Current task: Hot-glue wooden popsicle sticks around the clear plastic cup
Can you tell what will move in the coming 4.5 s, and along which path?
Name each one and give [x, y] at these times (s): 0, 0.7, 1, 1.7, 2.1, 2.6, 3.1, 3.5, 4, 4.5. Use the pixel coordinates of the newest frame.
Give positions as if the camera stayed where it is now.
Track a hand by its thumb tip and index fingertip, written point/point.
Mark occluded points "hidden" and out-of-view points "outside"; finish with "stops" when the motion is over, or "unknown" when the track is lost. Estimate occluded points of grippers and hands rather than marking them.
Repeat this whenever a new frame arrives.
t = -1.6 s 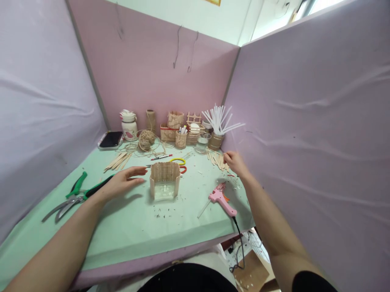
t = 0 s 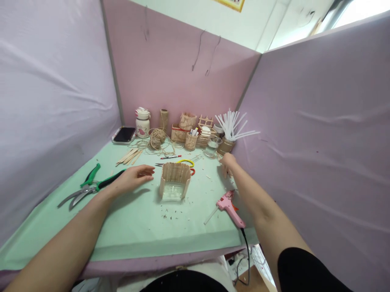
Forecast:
pink hot glue gun: [229, 208] [229, 208] [229, 208] [228, 206] [225, 200] [198, 215] [185, 224] [183, 224] stops
wooden popsicle stick: hidden [179, 213] [175, 228] [152, 220] [153, 218] [153, 216] [152, 216] stops
left hand: [155, 177]/[155, 170] [170, 202]/[172, 195] [168, 214]/[167, 211] [150, 221]/[150, 218] [149, 221]/[150, 219] [146, 218]/[147, 215] [142, 221]/[144, 216] stops
right hand: [217, 159]/[220, 157] [194, 232]/[190, 228] [187, 241]/[185, 242] [222, 211]/[231, 207] [223, 206]/[224, 206] [194, 222]/[189, 230] [184, 230]/[175, 232] [181, 230]/[172, 235] [179, 231]/[172, 241] [180, 231]/[173, 240]

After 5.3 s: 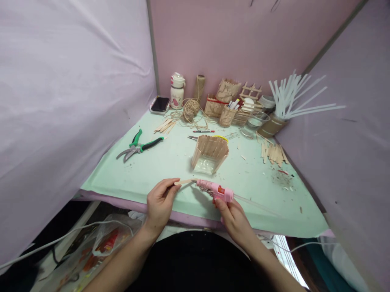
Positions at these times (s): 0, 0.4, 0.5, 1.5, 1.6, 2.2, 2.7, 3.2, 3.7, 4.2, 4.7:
pink hot glue gun: [217, 191] [220, 189] [219, 189] [242, 186] [256, 182] [269, 196] stops
wooden popsicle stick: [185, 182] [185, 181] [185, 181] [185, 181] [183, 181] [201, 181] [206, 168] [198, 164] [195, 165] stops
left hand: [177, 184]/[179, 181] [177, 184]/[179, 181] [177, 184]/[179, 181] [174, 183]/[176, 179] [173, 182]/[175, 178] [194, 180]/[195, 177] [198, 164]/[200, 136] [192, 160]/[201, 155] stops
right hand: [216, 196]/[207, 200] [220, 193]/[214, 202] [219, 194]/[211, 199] [239, 191]/[241, 195] [255, 190]/[260, 194] [213, 189]/[211, 183] [212, 165]/[209, 162] [205, 159]/[204, 159] [203, 158]/[203, 159] [202, 156]/[203, 159] [200, 156]/[202, 158]

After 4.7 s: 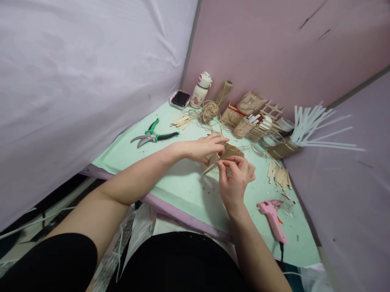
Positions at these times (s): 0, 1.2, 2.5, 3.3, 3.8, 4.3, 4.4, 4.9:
wooden popsicle stick: [210, 168] [211, 167] [211, 166] [212, 166] [213, 165] [225, 151] [230, 151] [229, 152]
clear plastic cup covered with popsicle sticks: [221, 161] [221, 161] [222, 162] [222, 162] [222, 160] [231, 152] [234, 151] [234, 152]
left hand: [206, 161]/[218, 158] [207, 163]/[217, 158] [207, 162]/[218, 158] [207, 163]/[229, 153] [207, 171]/[224, 151] [228, 165]/[232, 150] [232, 165]/[232, 151] [234, 160]/[231, 152]
right hand: [219, 161]/[219, 163] [222, 158]/[220, 162] [221, 157]/[220, 160] [222, 158]/[221, 161] [228, 164]/[232, 160] [237, 167]/[241, 163] [236, 166]/[238, 161] [235, 167]/[231, 158]

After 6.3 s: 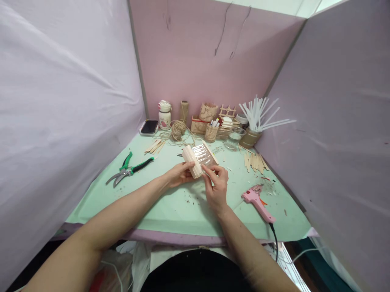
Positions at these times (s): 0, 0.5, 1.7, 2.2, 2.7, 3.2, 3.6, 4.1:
wooden popsicle stick: [196, 160] [196, 161] [194, 176] [190, 180] [194, 177] stops
clear plastic cup covered with popsicle sticks: [200, 160] [200, 161] [199, 167] stops
left hand: [196, 163]/[200, 164] [198, 165]/[200, 165] [191, 181]/[194, 162] [186, 186]/[192, 167] [189, 182]/[193, 164] stops
right hand: [205, 173]/[202, 165] [204, 174]/[200, 168] [207, 168]/[202, 162] [216, 170]/[212, 167] [204, 172]/[202, 166] [198, 169]/[196, 171] stops

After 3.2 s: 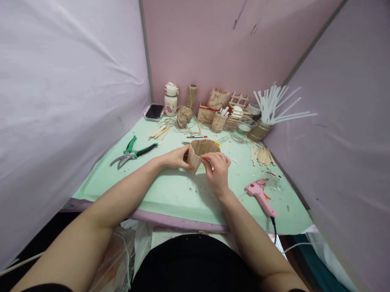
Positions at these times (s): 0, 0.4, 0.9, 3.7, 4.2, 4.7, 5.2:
right hand: [203, 158]/[201, 159] [203, 158]/[200, 161] [202, 158]/[200, 160] [198, 171]/[198, 177] [198, 171]/[197, 176] [203, 164]/[204, 163] [199, 159]/[199, 159]

